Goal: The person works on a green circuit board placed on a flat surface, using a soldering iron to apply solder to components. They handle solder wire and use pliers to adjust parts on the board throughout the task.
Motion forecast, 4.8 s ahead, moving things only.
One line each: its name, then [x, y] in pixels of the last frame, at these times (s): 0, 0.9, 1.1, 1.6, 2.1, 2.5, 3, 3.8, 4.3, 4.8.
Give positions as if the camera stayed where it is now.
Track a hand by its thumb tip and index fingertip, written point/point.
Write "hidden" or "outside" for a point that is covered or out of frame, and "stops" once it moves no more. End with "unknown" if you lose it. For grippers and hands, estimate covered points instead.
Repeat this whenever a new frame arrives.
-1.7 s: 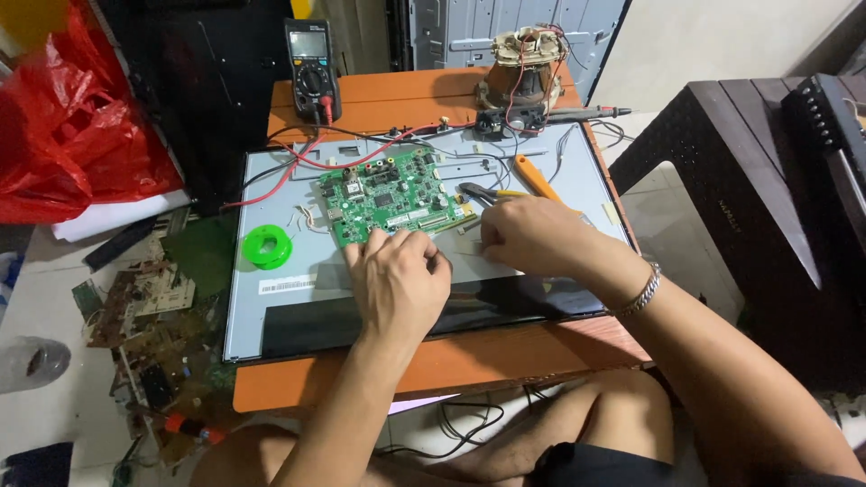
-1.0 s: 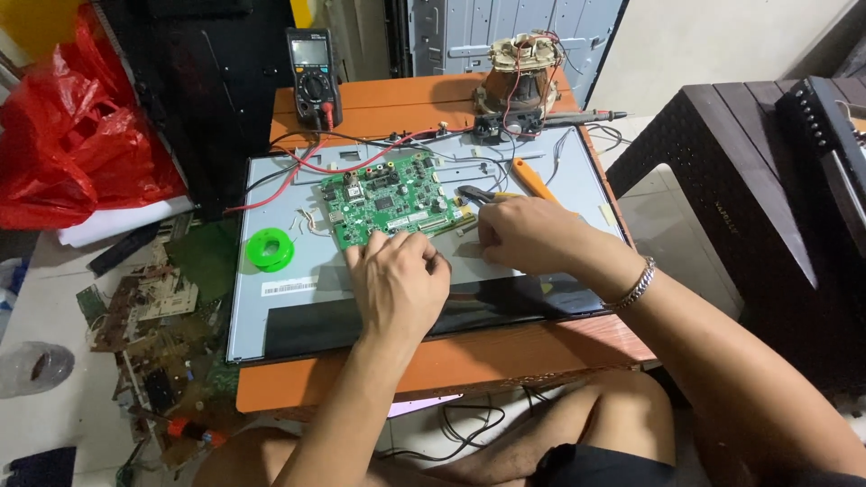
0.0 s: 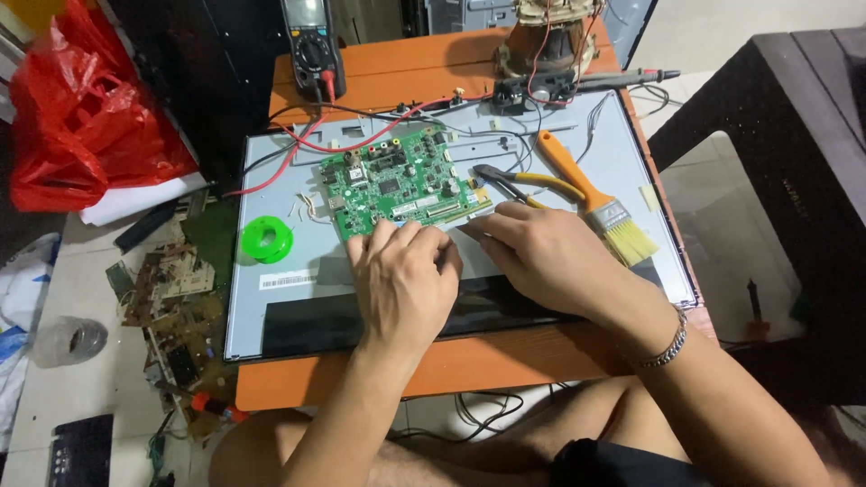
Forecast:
orange utility knife: [471, 231] hidden hidden hidden hidden hidden hidden hidden hidden [491, 214]
right hand: [486, 242]/[496, 251] [484, 245]/[476, 245] [488, 243]/[477, 237] [486, 252]/[482, 251] [489, 246]/[480, 243] [498, 233]/[487, 228] [481, 255]/[474, 253] [494, 237]/[486, 230] [487, 244]/[479, 244] [508, 223]/[515, 223]

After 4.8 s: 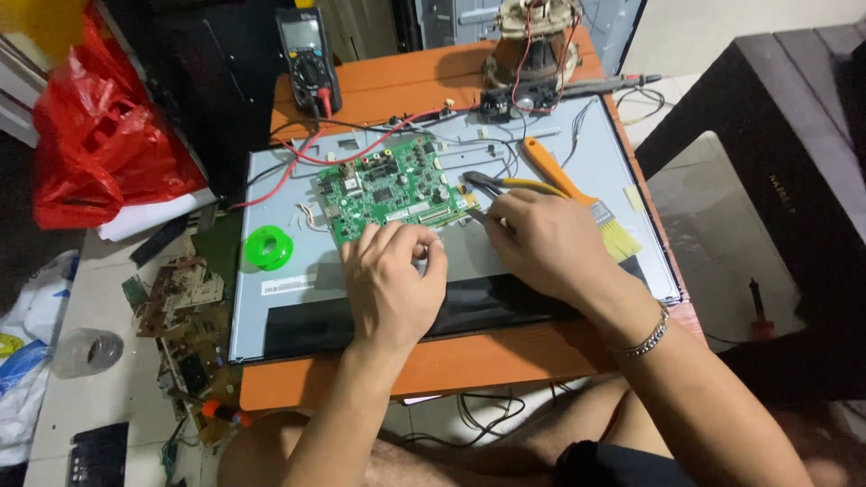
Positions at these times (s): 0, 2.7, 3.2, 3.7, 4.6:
orange and black soldering iron: [225, 413] [225, 413] [201, 407] [174, 382] [442, 217]
orange utility knife: [480, 218] [518, 239] stops
left hand: [431, 249]/[434, 251] [241, 419]/[246, 420] [239, 414]/[242, 409] [225, 421]/[225, 421] [225, 293]/[229, 304]

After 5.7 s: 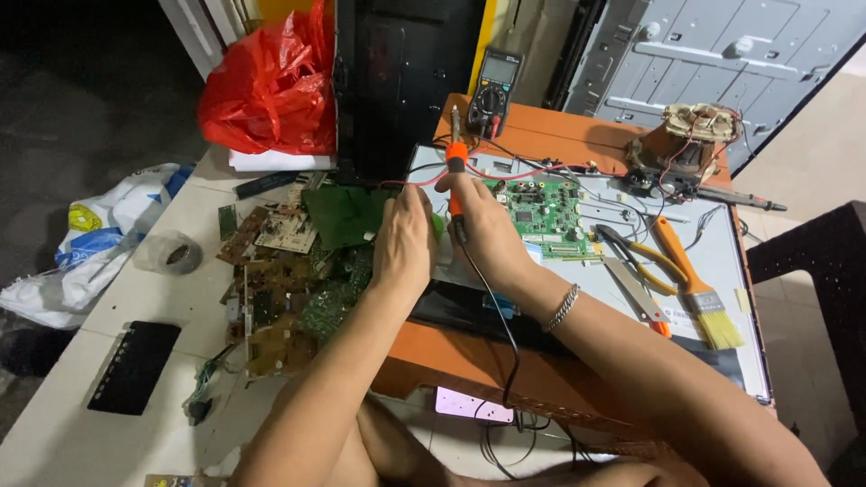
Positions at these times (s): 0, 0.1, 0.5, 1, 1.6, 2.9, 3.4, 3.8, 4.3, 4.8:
orange and black soldering iron: [456, 176] [460, 170] [563, 213] [579, 257] [556, 273] [552, 274] [552, 274] [551, 274] [551, 274] [581, 259]
left hand: [426, 202]/[423, 203] [422, 200]/[424, 206] [426, 211]/[423, 215] [440, 236]/[435, 240] stops
right hand: [457, 224]/[438, 186] [462, 230]/[444, 191] [587, 254]/[570, 200] [590, 266]/[581, 252] [571, 285]/[558, 270] [564, 285]/[551, 271] [563, 285]/[550, 272] [560, 285]/[548, 272] [559, 285]/[547, 272] [595, 267]/[581, 256]

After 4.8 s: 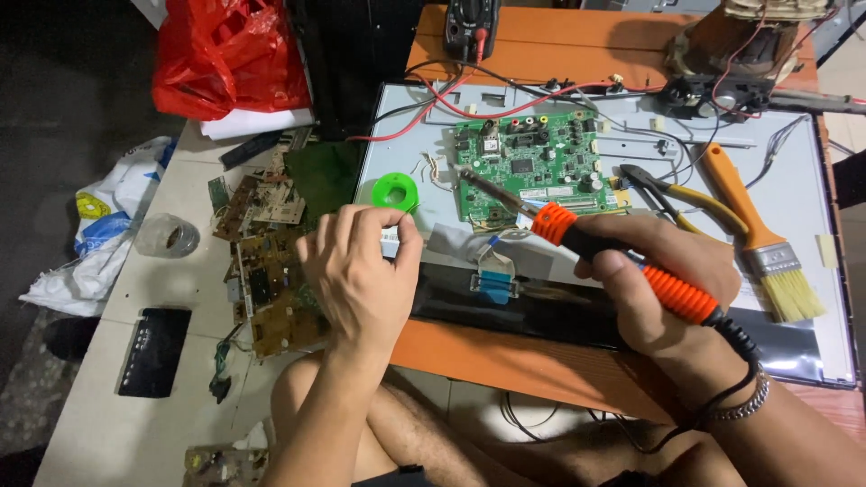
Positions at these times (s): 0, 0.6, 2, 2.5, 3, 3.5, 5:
orange and black soldering iron: [583, 241] [802, 229] [752, 196] [637, 143] [599, 163] [595, 171] [649, 167]
green solder wire spool: [394, 193] [394, 193] [422, 204] [410, 209] stops
cable harness with blue tape and white connector: [495, 257] [495, 257] [495, 257] [527, 220] [518, 303] [505, 266] [508, 265]
left hand: [396, 213]/[397, 226] [397, 213]/[393, 211] [460, 225]/[452, 226] [508, 237]/[505, 237] [497, 281]/[498, 278] [464, 232]/[467, 245] [460, 232]/[457, 242]
right hand: [607, 248]/[589, 228] [862, 248]/[813, 208] [767, 214]/[754, 181] [645, 177]/[633, 125] [579, 201]/[572, 165] [576, 213]/[567, 176] [666, 166]/[650, 150]

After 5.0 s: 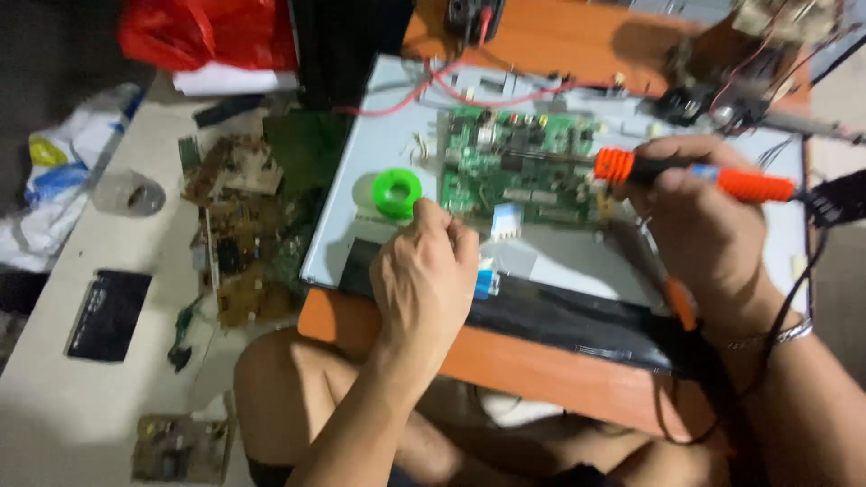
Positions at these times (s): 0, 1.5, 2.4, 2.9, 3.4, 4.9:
orange and black soldering iron: [647, 170] [647, 161] [623, 179] [622, 179] [621, 156] [629, 200]
cable harness with blue tape and white connector: [491, 257] [497, 265] [488, 251] [489, 250] [505, 267] [485, 298]
left hand: [446, 218]/[441, 229] [462, 241]/[461, 257] [443, 214]/[437, 226] [443, 215]/[439, 229] [478, 238]/[476, 246] [444, 210]/[439, 229]
right hand: [665, 172]/[650, 154] [671, 161]/[646, 151] [644, 175]/[625, 169] [640, 176]/[617, 168] [642, 181]/[616, 139] [644, 196]/[625, 192]

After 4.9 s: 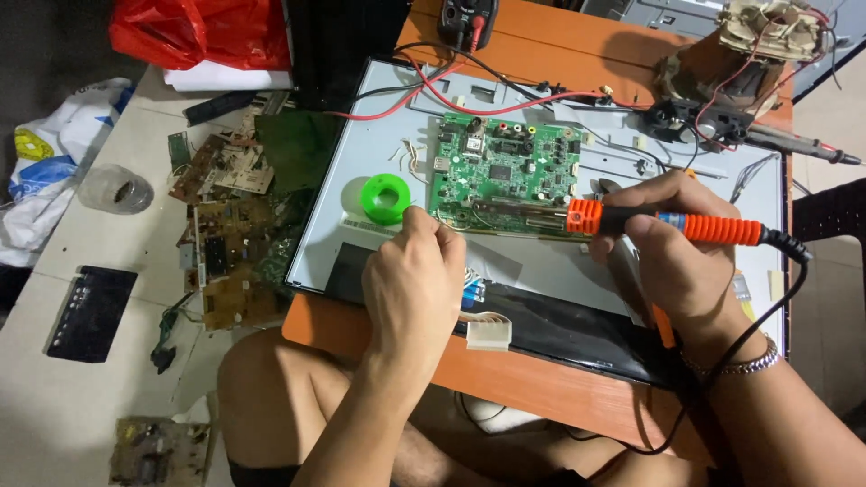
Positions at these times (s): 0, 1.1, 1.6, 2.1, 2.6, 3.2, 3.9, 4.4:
orange and black soldering iron: [617, 221] [606, 234] [604, 243] [631, 225] [611, 253] [598, 261] [595, 271] [592, 276]
right hand: [632, 217]/[614, 212] [617, 236]/[599, 224] [612, 253]/[598, 233] [651, 224]/[628, 214] [621, 268]/[614, 242] [602, 274]/[594, 246] [598, 291]/[595, 264] [591, 300]/[588, 266]

